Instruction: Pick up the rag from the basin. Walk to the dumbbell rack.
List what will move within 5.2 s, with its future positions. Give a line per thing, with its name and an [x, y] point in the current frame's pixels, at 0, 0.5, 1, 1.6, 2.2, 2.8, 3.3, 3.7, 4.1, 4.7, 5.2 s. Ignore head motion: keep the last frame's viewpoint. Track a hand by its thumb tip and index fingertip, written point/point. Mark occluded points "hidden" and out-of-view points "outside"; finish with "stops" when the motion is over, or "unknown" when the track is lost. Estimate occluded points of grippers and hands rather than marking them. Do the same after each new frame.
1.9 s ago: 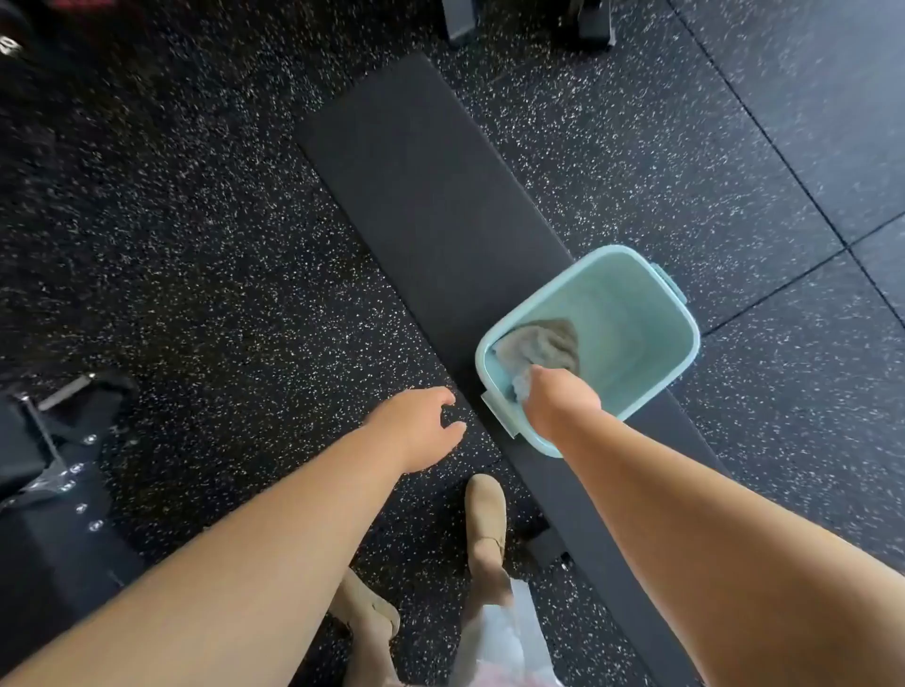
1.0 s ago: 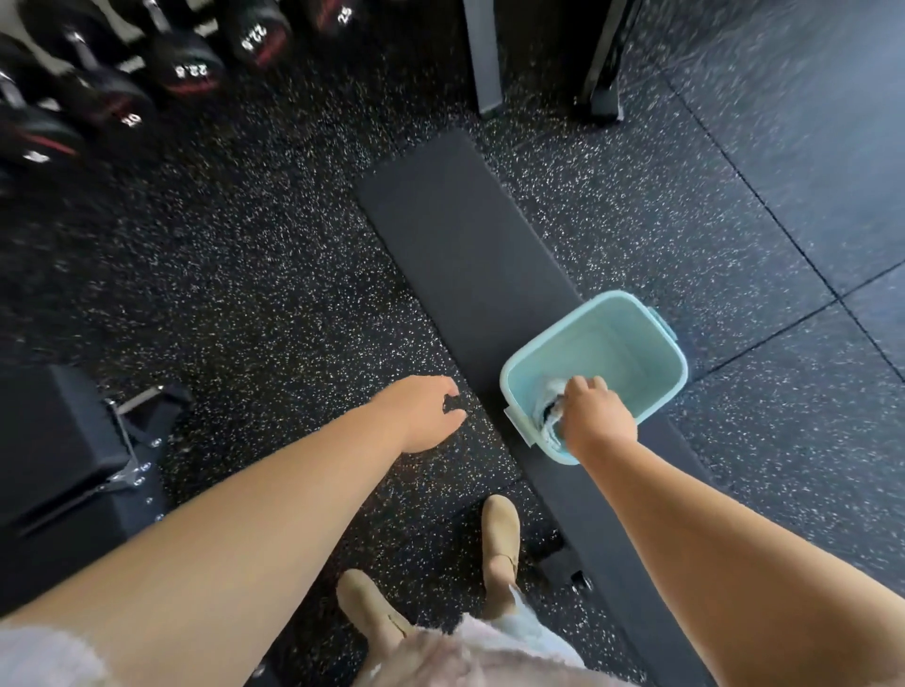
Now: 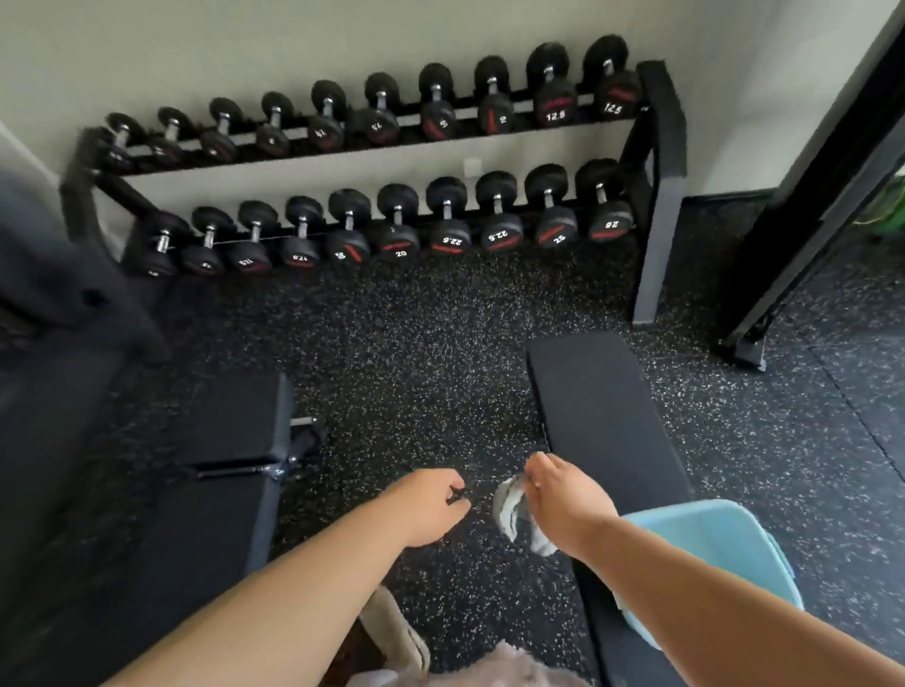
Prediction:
gray rag: [518, 513] [400, 468] [306, 409] [308, 335] [326, 248] [266, 190] [237, 169] [214, 162] [158, 177] [78, 172] [76, 156]
left hand: [471, 499]/[464, 483] [340, 462]/[342, 455] [254, 424]/[259, 419] [258, 343]/[259, 346] [252, 287]/[250, 295] [212, 216]/[213, 224] [198, 205]/[196, 215] [175, 185]/[174, 197] [121, 198]/[122, 209] [37, 186]/[38, 194] [48, 169]/[50, 176]
right hand: [528, 475]/[530, 480] [418, 434]/[419, 436] [317, 380]/[326, 383] [309, 312]/[318, 316] [322, 233]/[328, 238] [265, 177]/[271, 181] [233, 157]/[238, 158] [209, 157]/[211, 153] [158, 168]/[160, 165] [80, 158]/[85, 159] [80, 148]/[81, 146]

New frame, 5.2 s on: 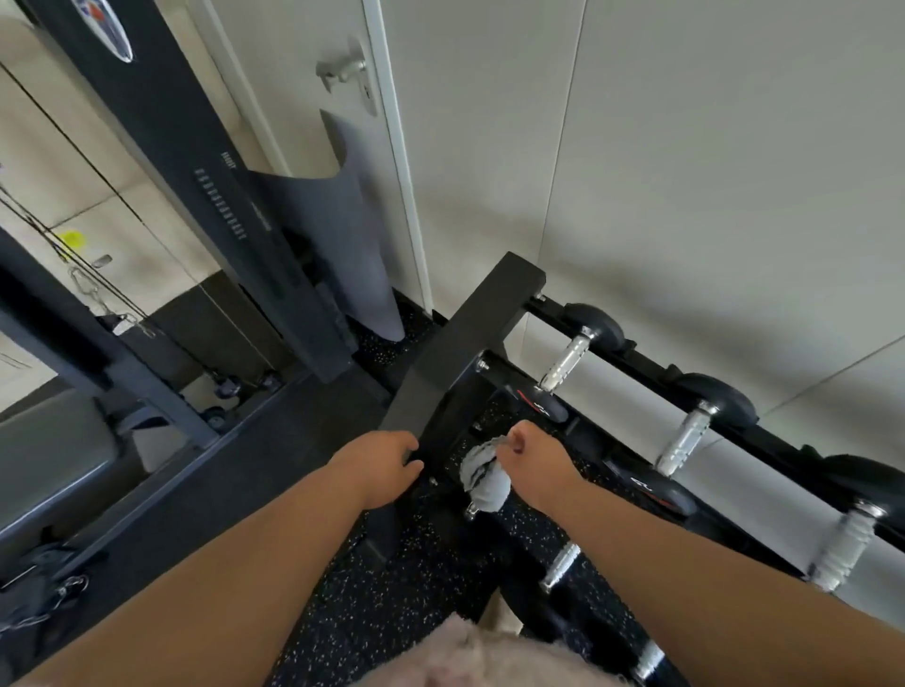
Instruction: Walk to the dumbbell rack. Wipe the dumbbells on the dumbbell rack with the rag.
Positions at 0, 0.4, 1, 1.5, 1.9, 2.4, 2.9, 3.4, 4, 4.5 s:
gray rag: [486, 476] [478, 418] [513, 356] [537, 381] [538, 385] [544, 386] [530, 391] [545, 394] [536, 399] [534, 390]
left hand: [418, 460]/[412, 441] [440, 399]/[434, 384] [490, 341]/[499, 333] [514, 342]/[538, 333] [552, 351]/[591, 353] [543, 353]/[589, 369] [531, 363]/[589, 373] [534, 381]/[585, 380] [544, 379]/[586, 379] [545, 367]/[584, 383]
right hand: [503, 446]/[510, 454] [495, 395]/[503, 402] [555, 337]/[550, 347] [597, 368]/[603, 377] [535, 377]/[585, 374] [521, 370]/[571, 380] [549, 384]/[560, 401] [523, 377]/[562, 397] [513, 378]/[552, 421] [566, 393]/[568, 409]

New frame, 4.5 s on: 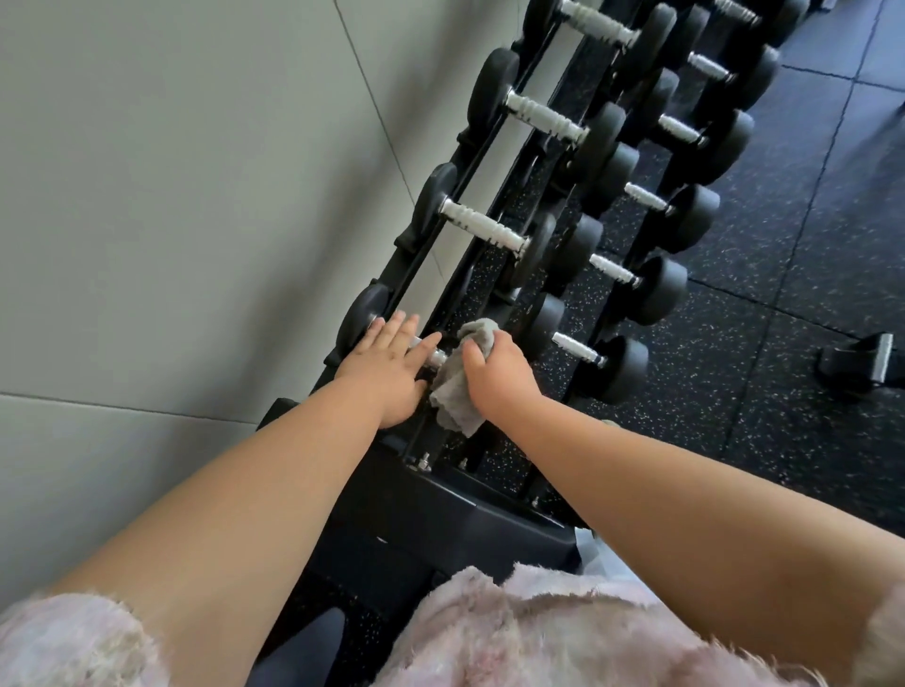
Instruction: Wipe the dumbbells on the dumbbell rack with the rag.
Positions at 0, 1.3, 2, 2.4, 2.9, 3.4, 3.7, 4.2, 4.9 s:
gray rag: [461, 380] [465, 374] [456, 378] [461, 365] [460, 373] [463, 389] [461, 371] [427, 334] [399, 343]
left hand: [423, 373]/[435, 326] [405, 391]/[425, 322] [395, 390]/[423, 326] [394, 390]/[423, 325] [393, 392]/[422, 325] [390, 390]/[424, 326] [411, 391]/[424, 322] [466, 464]/[435, 392] [520, 423]/[432, 381]
right hand: [466, 338]/[472, 339] [432, 373]/[468, 370] [476, 358]/[491, 389] [476, 330]/[490, 339] [481, 329]/[490, 362] [482, 347]/[485, 380] [459, 340]/[469, 345] [411, 299]/[434, 322] [373, 331]/[394, 323]

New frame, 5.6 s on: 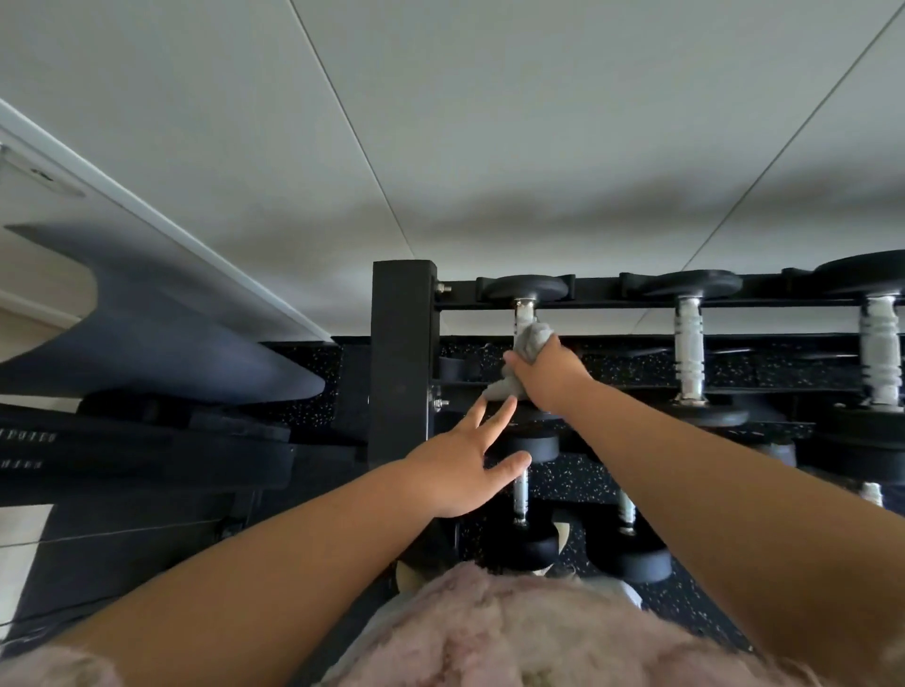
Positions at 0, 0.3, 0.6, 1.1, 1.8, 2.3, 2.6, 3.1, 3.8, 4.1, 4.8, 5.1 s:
gray rag: [522, 358] [513, 352] [520, 364] [556, 322] [522, 292] [538, 276] [509, 282] [537, 326] [545, 402] [578, 406] [547, 397] [552, 393]
left hand: [529, 456]/[517, 394] [525, 445]/[518, 392] [523, 448]/[519, 397] [525, 448]/[524, 392] [523, 467]/[533, 392] [495, 463]/[519, 390] [494, 460]/[521, 390] [495, 463]/[520, 389] [500, 471]/[515, 394] [499, 475]/[514, 397] [510, 373]/[516, 375] [540, 321]/[531, 333]
right hand: [522, 374]/[514, 327] [519, 358]/[524, 314] [515, 385]/[526, 347] [576, 292]/[572, 321] [521, 269]/[540, 287] [568, 272]/[572, 236] [504, 295]/[510, 279] [542, 368]/[537, 334] [525, 411]/[551, 418] [587, 433]/[591, 402] [555, 402]/[554, 418] [558, 393]/[556, 405]

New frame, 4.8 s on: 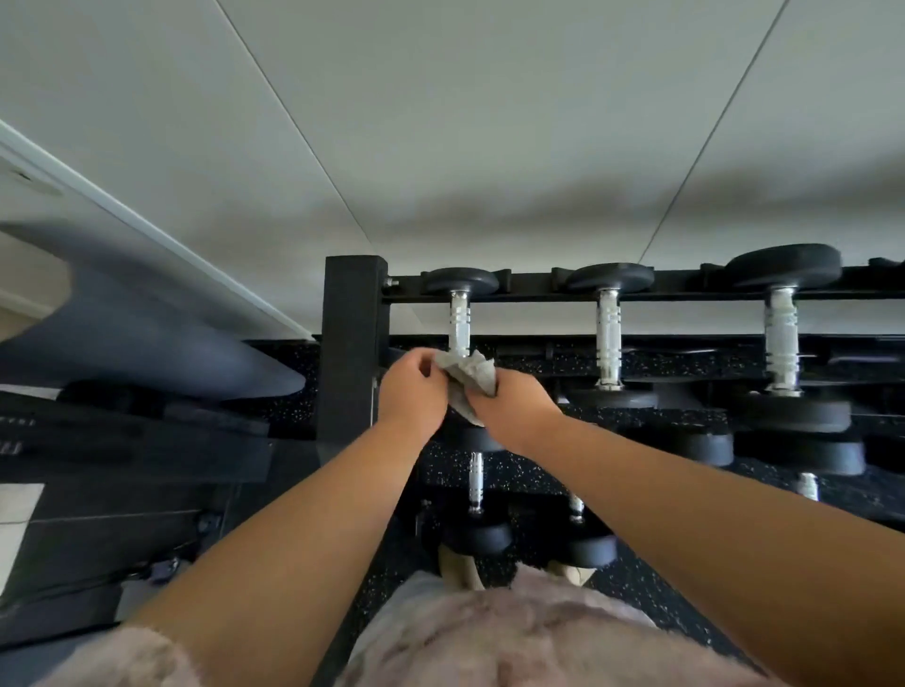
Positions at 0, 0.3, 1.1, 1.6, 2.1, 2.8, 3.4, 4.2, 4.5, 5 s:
gray rag: [467, 380] [478, 378] [469, 273] [457, 269] [480, 269] [437, 256] [466, 272] [479, 368] stops
left hand: [436, 358]/[445, 360] [472, 312]/[467, 324] [467, 322]/[463, 328] [469, 336]/[470, 335] [481, 335]/[475, 336] [474, 338]/[457, 340] [481, 341]/[466, 338] [461, 320]/[470, 339] [462, 326]/[466, 333] [465, 328]/[468, 332]
right hand: [472, 384]/[474, 399] [482, 378]/[483, 390] [461, 256]/[460, 286] [449, 255]/[455, 279] [477, 251]/[477, 271] [429, 246]/[434, 272] [463, 247]/[454, 266] [470, 363]/[473, 386] [477, 362]/[481, 389] [471, 367]/[493, 394]

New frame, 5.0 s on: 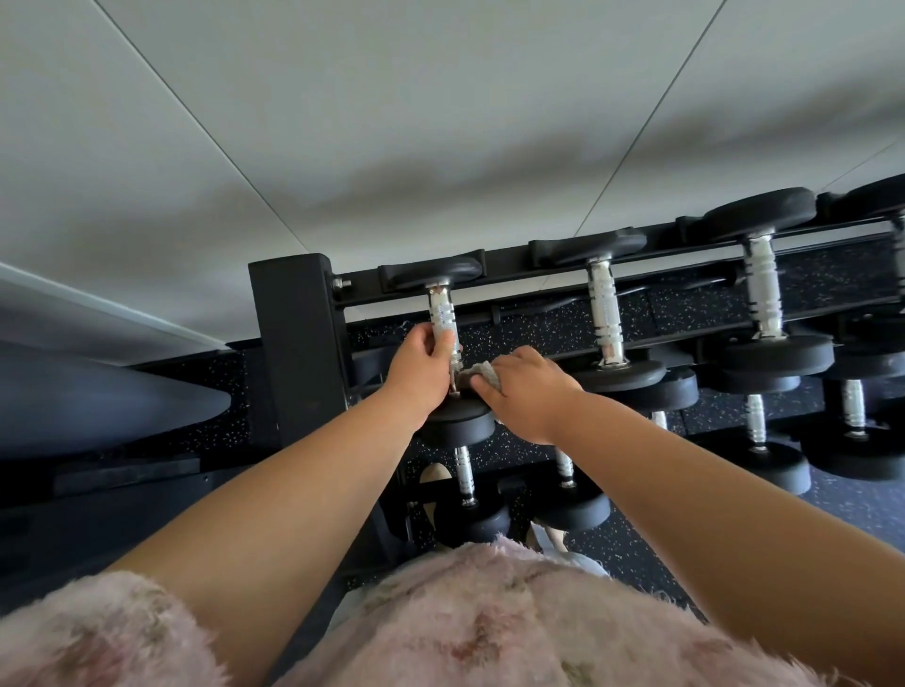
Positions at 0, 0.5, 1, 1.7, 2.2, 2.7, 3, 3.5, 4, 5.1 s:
gray rag: [481, 377] [480, 380] [477, 390] [496, 394] [526, 401] [700, 324] [733, 331] [662, 355] [678, 347] [603, 311]
left hand: [448, 327]/[447, 329] [449, 329]/[446, 329] [444, 329]/[442, 327] [444, 330]/[441, 327] [445, 329]/[442, 335] [478, 334]/[456, 325] [552, 347]/[524, 338] [528, 383]/[493, 378] [532, 390]/[500, 361] [522, 387]/[494, 381]
right hand: [473, 375]/[495, 396] [471, 387]/[487, 398] [461, 393]/[471, 395] [491, 360]/[498, 401] [541, 350]/[531, 402] [763, 262]/[725, 305] [769, 276]/[721, 315] [677, 345]/[658, 355] [646, 350]/[621, 343] [601, 334]/[619, 322]

